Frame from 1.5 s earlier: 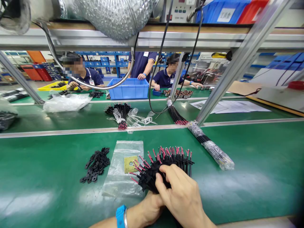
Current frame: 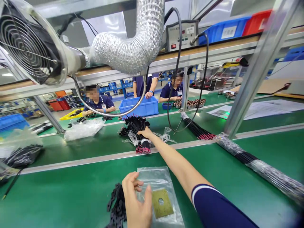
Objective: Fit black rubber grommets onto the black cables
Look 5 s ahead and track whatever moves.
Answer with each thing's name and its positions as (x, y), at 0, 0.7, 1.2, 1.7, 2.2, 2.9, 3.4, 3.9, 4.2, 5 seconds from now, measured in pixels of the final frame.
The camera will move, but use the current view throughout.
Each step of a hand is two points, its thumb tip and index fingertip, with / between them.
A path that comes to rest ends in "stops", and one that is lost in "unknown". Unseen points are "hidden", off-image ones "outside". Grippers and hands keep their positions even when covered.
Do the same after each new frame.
red-tipped black cable bundle with plastic-wrapped end: (194, 128) (191, 126) (190, 126) (237, 179) (232, 209) outside outside stops
right hand: (140, 130)/(141, 128) (191, 127)/(196, 125) (184, 122)/(185, 122) (244, 176)/(223, 173) outside/(214, 183) outside/(224, 204) outside outside outside outside

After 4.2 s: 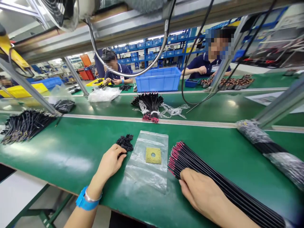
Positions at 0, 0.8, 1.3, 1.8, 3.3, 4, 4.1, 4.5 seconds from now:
black cable with red tip: (180, 179) (185, 181) (199, 181) (201, 180) (201, 187) (199, 192) (197, 189) (188, 192)
black rubber grommet: hidden (162, 155) (167, 158) (175, 162) (182, 182) (185, 190) (184, 188) (181, 192)
left hand: (124, 155)/(126, 154) (157, 156)/(162, 153) (165, 158)/(165, 151) (175, 165)/(170, 158) (184, 188)/(183, 182) (190, 197)/(185, 195) (185, 200)/(184, 187) (169, 207)/(181, 212)
right hand: (182, 182)/(184, 188) (184, 182)/(183, 185) (193, 179)/(188, 175) (194, 178)/(188, 175) (198, 188)/(195, 191) (189, 190)/(195, 199) (187, 189)/(194, 197) (185, 181)/(181, 183)

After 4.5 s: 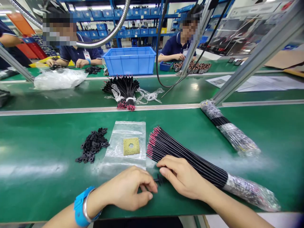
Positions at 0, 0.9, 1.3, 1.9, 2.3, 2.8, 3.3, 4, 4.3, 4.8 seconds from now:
black cable with red tip: hidden (158, 168) (163, 174) (166, 177) (166, 180) (168, 169) (173, 166) (172, 172) (172, 171) (173, 168)
black rubber grommet: hidden hidden (98, 143) (139, 152) (133, 146) (135, 144) (147, 151) (156, 167) (159, 168) (160, 168)
left hand: (148, 199)/(160, 199) (98, 148)/(97, 144) (99, 145)/(96, 139) (141, 154)/(140, 151) (133, 147)/(130, 145) (132, 147)/(134, 145) (146, 151)/(141, 146) (161, 176)/(154, 162) (165, 179)/(158, 170) (159, 177)/(158, 158)
right hand: (163, 168)/(159, 170) (159, 170)/(158, 170) (160, 178)/(160, 176) (166, 183)/(173, 187) (166, 186)/(174, 190) (164, 168)/(165, 169) (166, 166)/(166, 170) (165, 170)/(168, 175) unknown

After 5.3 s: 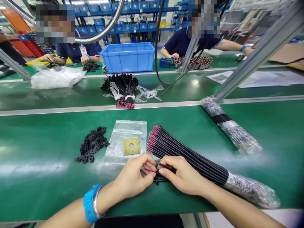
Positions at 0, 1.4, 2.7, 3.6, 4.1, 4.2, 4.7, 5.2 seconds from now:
black cable with red tip: (169, 168) (166, 181) stops
black rubber grommet: (157, 167) (157, 181) stops
black cable with red tip: hidden (163, 167) (169, 171) (169, 169) (167, 168) (168, 168) (168, 171) (173, 196)
black rubber grommet: hidden (134, 147) (158, 167) (159, 168) (157, 166) (157, 166) (158, 170) (162, 203)
left hand: (153, 174)/(155, 165) (130, 147)/(132, 148) (156, 171)/(151, 167) (159, 174)/(156, 169) (152, 169)/(152, 156) (152, 168)/(152, 156) (153, 171)/(153, 162) (160, 218)/(167, 212)
right hand: (160, 168)/(162, 173) (159, 168)/(155, 167) (164, 171)/(162, 172) (162, 170)/(164, 173) (161, 169)/(164, 172) (160, 169)/(163, 173) (160, 170)/(164, 176) (164, 158)/(164, 160)

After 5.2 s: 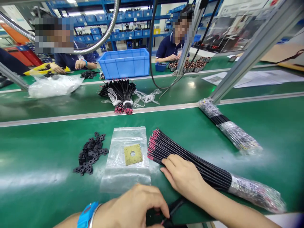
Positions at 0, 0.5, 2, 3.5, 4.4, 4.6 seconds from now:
black cable with red tip: (176, 206) (172, 192) (172, 192) (172, 192) hidden hidden
black rubber grommet: (165, 216) (163, 198) (163, 198) (163, 198) hidden hidden
black cable with red tip: (162, 165) (159, 170) (169, 172) (174, 176) (163, 169) (169, 172)
black rubber grommet: hidden hidden (148, 164) (163, 173) (161, 170) (161, 169)
left hand: outside/(171, 225) (103, 152)/(106, 150) (150, 166)/(145, 165) (160, 175)/(159, 162) unknown
right hand: (165, 165)/(165, 167) (162, 170)/(162, 174) (164, 173)/(170, 178) (169, 178)/(171, 180) (162, 176)/(161, 171) (165, 176)/(166, 174)

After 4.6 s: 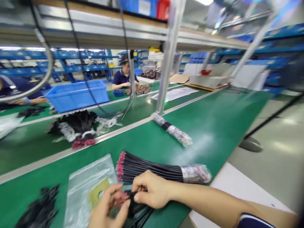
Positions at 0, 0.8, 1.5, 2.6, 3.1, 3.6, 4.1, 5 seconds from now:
black cable with red tip: (139, 194) (140, 215) hidden hidden hidden hidden hidden hidden
black rubber grommet: (131, 196) (132, 224) hidden hidden hidden hidden hidden hidden
black cable with red tip: hidden (137, 192) (135, 207) (137, 195) (137, 191) (137, 196) (139, 200) (140, 197)
black rubber grommet: hidden hidden hidden (113, 194) (114, 196) (123, 198) (130, 204) (130, 204)
left hand: (128, 199)/(121, 186) outside/(133, 215) (47, 223)/(54, 218) (110, 193)/(107, 188) (113, 195)/(108, 194) (131, 208)/(121, 195) (138, 209)/(132, 206) (126, 210)/(126, 193)
right hand: (135, 201)/(136, 199) (136, 195)/(135, 198) (145, 222)/(130, 215) (132, 198)/(129, 202) (131, 193)/(132, 200) (134, 200)/(132, 202) (134, 201)/(138, 208) (136, 202)/(138, 206)

